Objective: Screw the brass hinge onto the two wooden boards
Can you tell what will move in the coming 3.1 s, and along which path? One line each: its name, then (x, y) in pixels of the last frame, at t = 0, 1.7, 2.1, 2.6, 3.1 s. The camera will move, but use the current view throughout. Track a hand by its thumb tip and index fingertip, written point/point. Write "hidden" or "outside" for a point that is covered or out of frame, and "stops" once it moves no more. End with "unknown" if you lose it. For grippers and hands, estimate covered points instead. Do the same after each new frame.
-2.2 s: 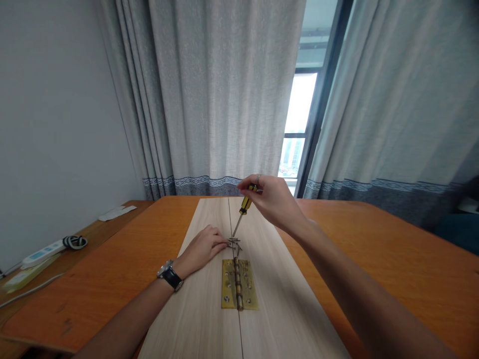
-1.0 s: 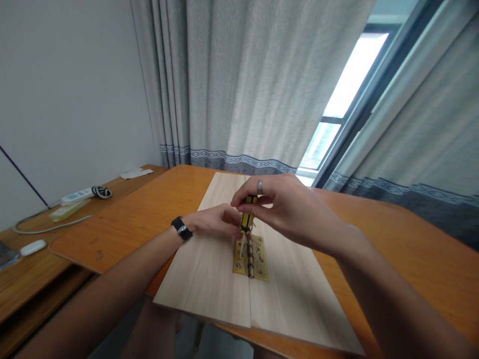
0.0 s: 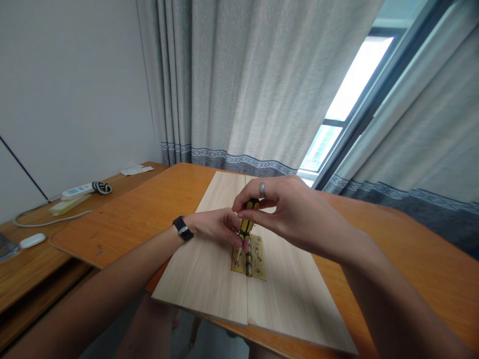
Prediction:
yellow and black screwdriver: (245, 229) (250, 232) (253, 234) stops
right hand: (241, 212)/(237, 220) (239, 210)/(244, 213) (254, 221)/(242, 220) (247, 220)/(238, 210) (260, 221)/(232, 224)

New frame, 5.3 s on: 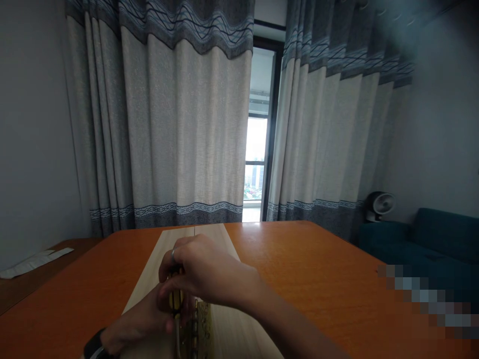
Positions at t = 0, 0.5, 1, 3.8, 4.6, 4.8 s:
left hand: (174, 330)/(184, 320) (185, 305)/(183, 316) (179, 339)/(187, 321) unknown
right hand: (157, 292)/(161, 287) (156, 317)/(172, 286) (165, 310)/(169, 280) (164, 302)/(166, 278) (168, 281)/(176, 272) (181, 274)/(167, 283)

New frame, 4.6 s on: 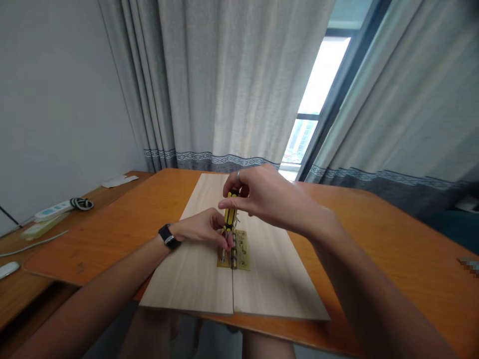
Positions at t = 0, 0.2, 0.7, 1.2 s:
right hand: (219, 204)/(225, 200) (232, 202)/(219, 205) (226, 204)/(222, 203) (231, 207)/(221, 209)

